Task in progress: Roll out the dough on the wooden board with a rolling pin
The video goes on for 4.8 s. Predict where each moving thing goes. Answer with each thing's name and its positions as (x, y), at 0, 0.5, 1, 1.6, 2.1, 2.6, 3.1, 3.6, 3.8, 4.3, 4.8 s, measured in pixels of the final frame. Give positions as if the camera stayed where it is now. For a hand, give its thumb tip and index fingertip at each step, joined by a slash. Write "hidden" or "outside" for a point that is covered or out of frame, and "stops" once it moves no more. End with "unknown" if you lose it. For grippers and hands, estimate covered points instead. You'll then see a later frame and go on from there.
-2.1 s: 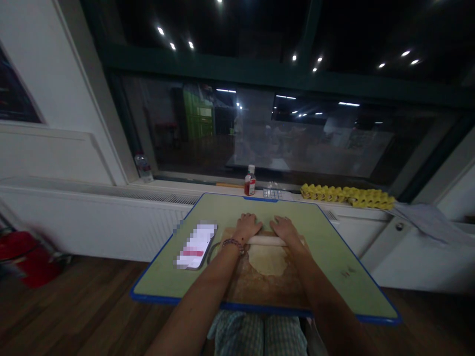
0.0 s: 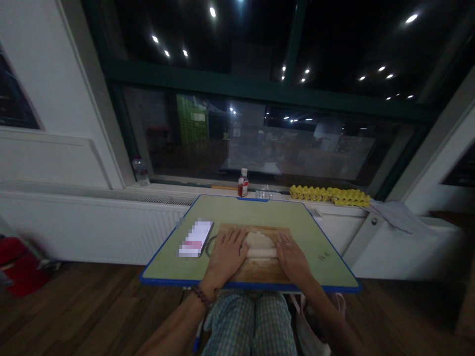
wooden rolling pin: (261, 253) (259, 246) (260, 247) (257, 244) (255, 238) (256, 241) (257, 248) (258, 250) (259, 255) (260, 237) (285, 228)
left hand: (245, 244)/(246, 232) (247, 234)/(243, 223) (249, 236)/(246, 228) (247, 229)/(243, 220) (242, 219)/(240, 216) (246, 227)/(244, 227) (251, 236)/(248, 227) (251, 241)/(251, 231) (250, 246)/(251, 234) (234, 237)/(234, 227) (253, 262)/(253, 239)
right hand: (280, 249)/(275, 237) (275, 235)/(275, 229) (276, 238)/(274, 230) (271, 233)/(269, 227) (268, 227)/(263, 221) (267, 231)/(262, 228) (269, 238)/(268, 232) (270, 245)/(268, 235) (269, 256)/(268, 241) (274, 248)/(274, 243) (277, 229)/(280, 235)

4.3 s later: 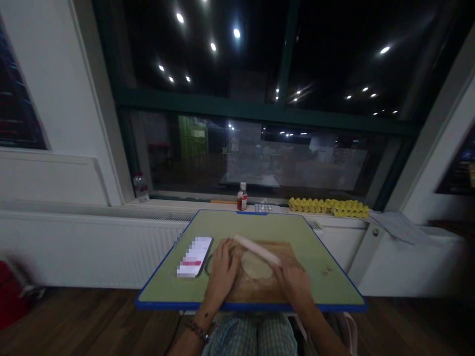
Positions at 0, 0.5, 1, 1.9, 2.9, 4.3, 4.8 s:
wooden rolling pin: (261, 252) (286, 242) (279, 245) (276, 245) (276, 242) (257, 263) (258, 264)
left hand: (235, 253)/(235, 242) (254, 280)/(254, 255) (255, 277)/(254, 259) (261, 286)/(257, 260) (264, 275)/(258, 258) (254, 254)/(245, 241) (249, 253)/(244, 241)
right hand: (275, 264)/(276, 258) (278, 243)/(281, 250) (275, 245)/(272, 250) (273, 248)/(267, 243) (273, 247)/(267, 245) (261, 252)/(258, 248) (268, 249)/(266, 247)

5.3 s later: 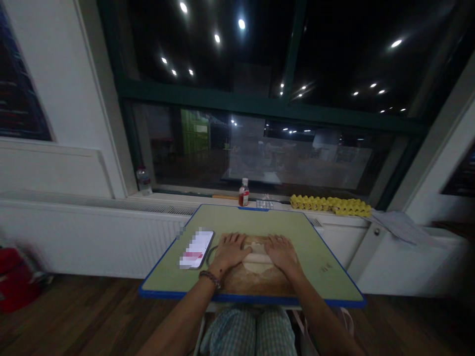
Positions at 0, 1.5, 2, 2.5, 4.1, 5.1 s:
left hand: (250, 247)/(245, 236) (253, 250)/(249, 238) (249, 241)/(244, 232) (251, 243)/(246, 234) (249, 241)/(244, 238) (245, 229)/(243, 229)

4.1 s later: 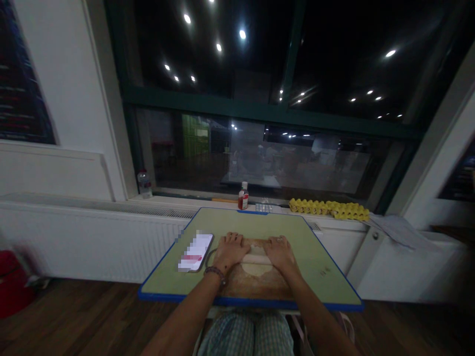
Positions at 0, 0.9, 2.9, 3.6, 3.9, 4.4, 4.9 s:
left hand: (248, 245)/(243, 241) (245, 232)/(242, 232) (247, 238)/(243, 236) (253, 250)/(250, 247) (252, 245)/(247, 243) (246, 236)/(242, 236) (248, 240)/(244, 240)
right hand: (268, 247)/(265, 247) (268, 227)/(266, 229) (263, 246)/(259, 245) (261, 253)/(260, 246) (260, 248)/(259, 245) (258, 241)/(258, 242) unknown

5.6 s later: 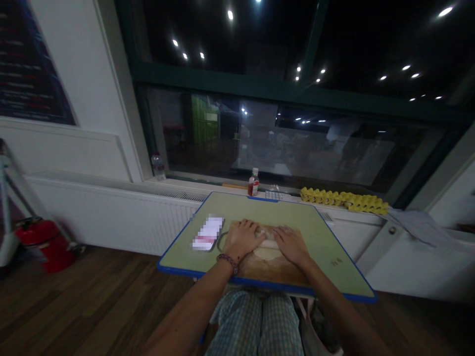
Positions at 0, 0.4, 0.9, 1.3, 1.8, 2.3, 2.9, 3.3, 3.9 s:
wooden rolling pin: (268, 244) (267, 239) (268, 246) (270, 249) (270, 254) (270, 254) (267, 240) (266, 238) (266, 235)
left hand: (265, 234)/(259, 230) (262, 227)/(256, 223) (264, 237)/(264, 226) (266, 247)/(267, 231) (263, 249)/(265, 238) (263, 249)/(266, 239) (263, 227)/(259, 220) (262, 222)/(256, 221) (258, 217)/(254, 220)
right hand: (275, 234)/(272, 229) (276, 229)/(275, 226) (278, 237)/(276, 228) (279, 243)/(276, 231) (285, 253)/(277, 239) (284, 252)/(277, 239) (275, 231)/(274, 226) (273, 226)/(272, 225) (274, 220)/(274, 222)

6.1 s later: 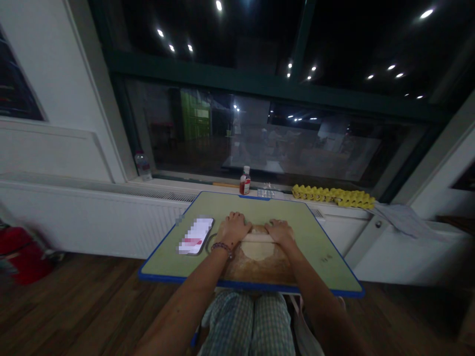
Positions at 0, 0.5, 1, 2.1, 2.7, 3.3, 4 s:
left hand: (249, 223)/(245, 222) (251, 230)/(248, 231) (250, 227)/(247, 228) (250, 222)/(245, 223) (248, 217)/(245, 219) (246, 212)/(245, 216) (247, 209)/(245, 212)

